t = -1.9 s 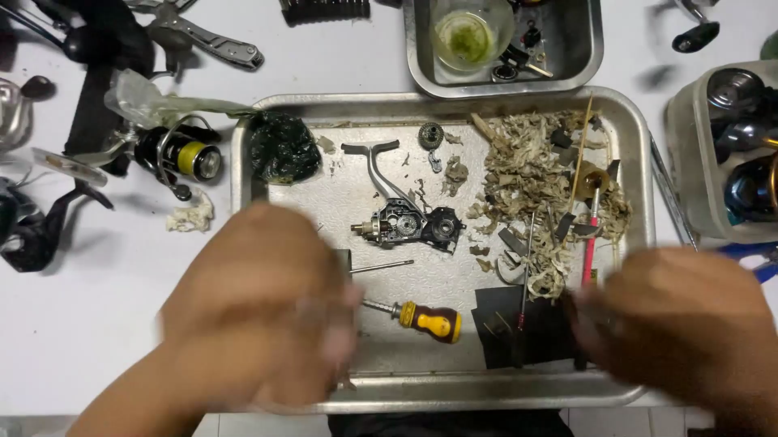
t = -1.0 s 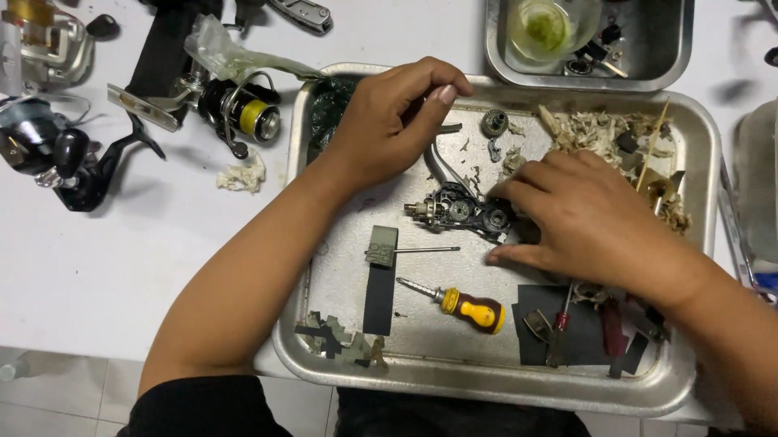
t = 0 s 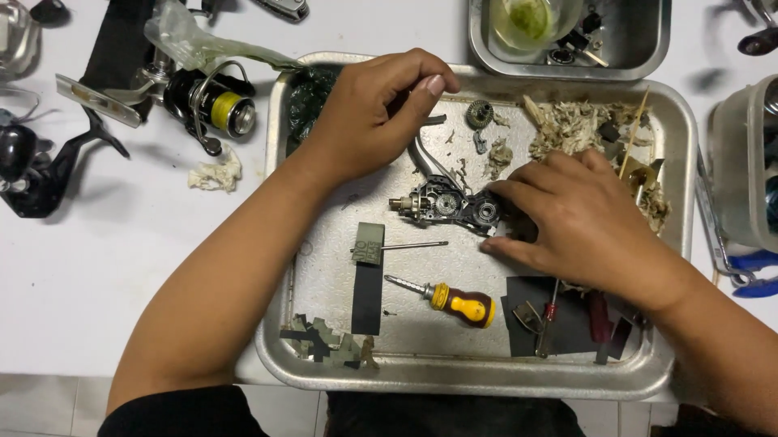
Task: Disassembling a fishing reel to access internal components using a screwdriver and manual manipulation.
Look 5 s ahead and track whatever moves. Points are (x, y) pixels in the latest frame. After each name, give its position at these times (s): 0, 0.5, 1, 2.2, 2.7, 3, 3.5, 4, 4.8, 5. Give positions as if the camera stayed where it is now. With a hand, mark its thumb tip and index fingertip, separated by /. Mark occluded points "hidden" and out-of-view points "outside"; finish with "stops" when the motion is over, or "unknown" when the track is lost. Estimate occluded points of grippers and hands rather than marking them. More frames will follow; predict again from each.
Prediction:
reel side cover with bearing: (484, 214) (508, 205) (530, 189) (507, 191) (500, 182) (506, 171) (512, 177) (508, 194) (508, 222) hidden
left hand: (439, 84)/(456, 91) (446, 86)/(463, 88) (509, 190)/(544, 121) (511, 188)/(507, 178) (512, 164)/(488, 180) (506, 174)/(506, 150) (503, 217)/(531, 124) (498, 208)/(524, 120) (422, 58)/(458, 54) (425, 61)/(461, 54)
right hand: (486, 252)/(490, 188) (517, 234)/(525, 174) (519, 224)/(557, 156) (533, 209)/(515, 192) (547, 141)/(498, 204) (542, 174)/(506, 164) (524, 225)/(549, 136) (518, 238)/(527, 181) (469, 230)/(461, 191) (457, 235)/(445, 189)

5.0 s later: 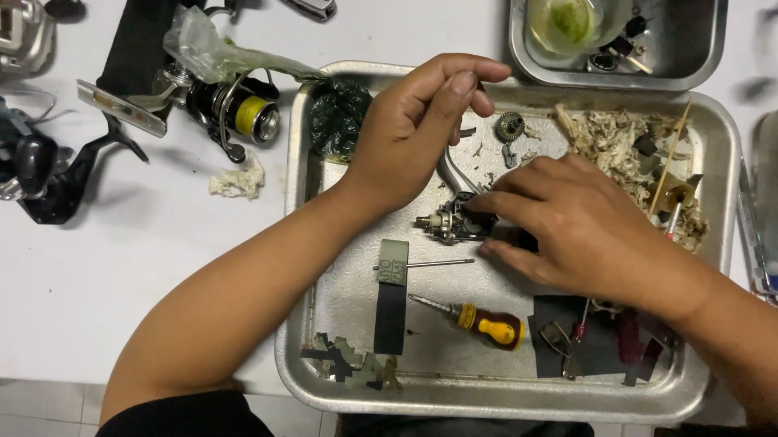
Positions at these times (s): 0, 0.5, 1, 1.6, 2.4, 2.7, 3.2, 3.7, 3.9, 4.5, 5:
left hand: (466, 81)/(502, 72) (464, 79)/(501, 73) (464, 80)/(502, 78) (472, 78)/(498, 80) (467, 81)/(488, 77) (469, 81)/(487, 76) (426, 193)/(431, 181) (419, 219)/(422, 205) stops
right hand: (484, 255)/(472, 206) (480, 251)/(469, 212) (485, 250)/(465, 213) (479, 254)/(464, 211) (475, 255)/(461, 210) (477, 254)/(464, 212) (482, 263)/(501, 212) (463, 254)/(452, 183) (463, 252)/(454, 186) (464, 249)/(453, 188) (471, 250)/(454, 190)

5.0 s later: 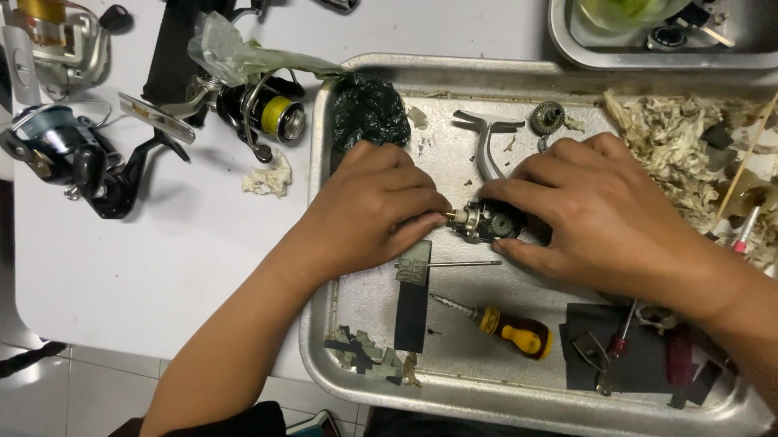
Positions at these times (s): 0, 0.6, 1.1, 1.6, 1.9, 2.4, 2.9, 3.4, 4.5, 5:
left hand: (443, 222)/(444, 206) (444, 237)/(443, 221) (442, 233)/(433, 222) (444, 232)/(438, 225) (450, 238)/(441, 231) (450, 238)/(441, 231) (451, 239)/(444, 231) (450, 241)/(443, 233) (448, 238)/(430, 234) (446, 235)/(429, 227)

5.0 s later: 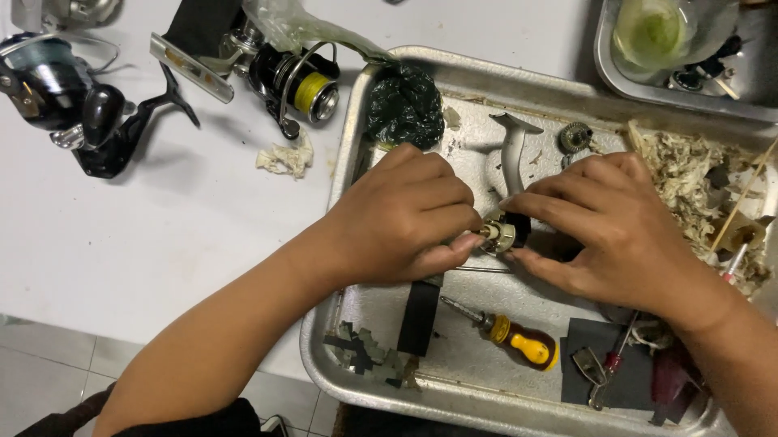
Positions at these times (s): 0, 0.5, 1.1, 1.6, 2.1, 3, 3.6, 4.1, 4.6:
open reel body with silver foot: (506, 231) (514, 231) (516, 230) (518, 222) (524, 216) (544, 222) (536, 218) (529, 205) (477, 169)
left hand: (477, 237)/(462, 227) (472, 224)/(468, 216) (476, 227)/(467, 218) (484, 242)/(483, 200) (489, 255)/(507, 175) (561, 280)/(547, 73) (527, 256)/(555, 88) (537, 243)/(517, 51) (491, 200)/(473, 38)
right hand: (512, 261)/(510, 207) (516, 264)/(512, 206) (513, 257)/(517, 202) (515, 246)/(530, 194) (527, 245)/(535, 189) (540, 244)/(538, 195) (575, 212)/(578, 178) (603, 196)/(593, 171) (677, 186)/(674, 144)

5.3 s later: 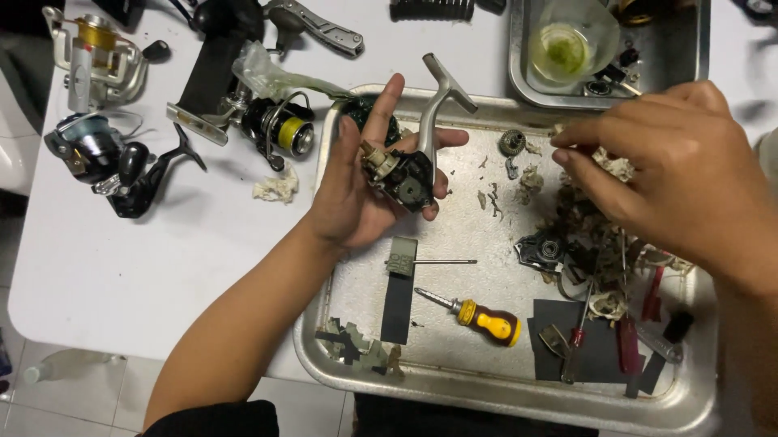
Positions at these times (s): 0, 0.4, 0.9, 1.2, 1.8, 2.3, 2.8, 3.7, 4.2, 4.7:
open reel body with silver foot: (402, 176) (412, 176) (430, 187) (383, 118) (400, 164) (400, 157) (399, 158) (387, 156) stops
long thin red-handled screwdriver: (579, 330) (579, 330) (579, 330) (579, 330) (579, 330) (579, 330) (579, 330) (579, 330) (578, 317) (590, 315)
left hand: (345, 122)/(400, 75) (338, 122)/(415, 80) (394, 166)/(419, 103) (438, 171)/(445, 169) (402, 130)/(408, 124) (395, 122)/(409, 109) (389, 117)/(409, 130) (368, 118)/(397, 126) stops
right hand: (561, 159)/(565, 143) (569, 122)/(577, 109) (413, 86)/(435, 94) (401, 152)/(382, 131) (443, 217)/(451, 192) (668, 176)/(652, 132) (676, 203)/(678, 135) (673, 255)/(688, 254) (561, 330)/(628, 356) (577, 331)/(626, 348)

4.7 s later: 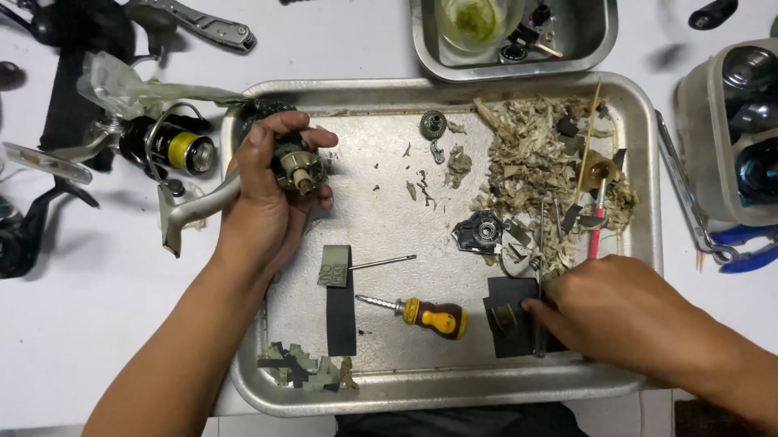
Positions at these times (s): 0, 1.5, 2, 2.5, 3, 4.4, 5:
open reel body with silver foot: (295, 164) (296, 162) (297, 165) (275, 167) (276, 174) stops
long thin red-handled screwdriver: (541, 291) (443, 238) (446, 242) (460, 243) (443, 252) (455, 237) (467, 234)
left hand: (256, 125)/(300, 123) (267, 128)/(287, 122) (269, 131)/(287, 123) (272, 148)/(270, 133) (261, 154)/(254, 152) (249, 158)/(242, 151) (246, 156)/(239, 148)
right hand: (531, 309)/(579, 318) (474, 263)/(452, 228) (471, 268)/(447, 229) (478, 254)/(435, 228) (457, 266)/(420, 236) (470, 239)/(451, 222) (466, 246)/(464, 223)

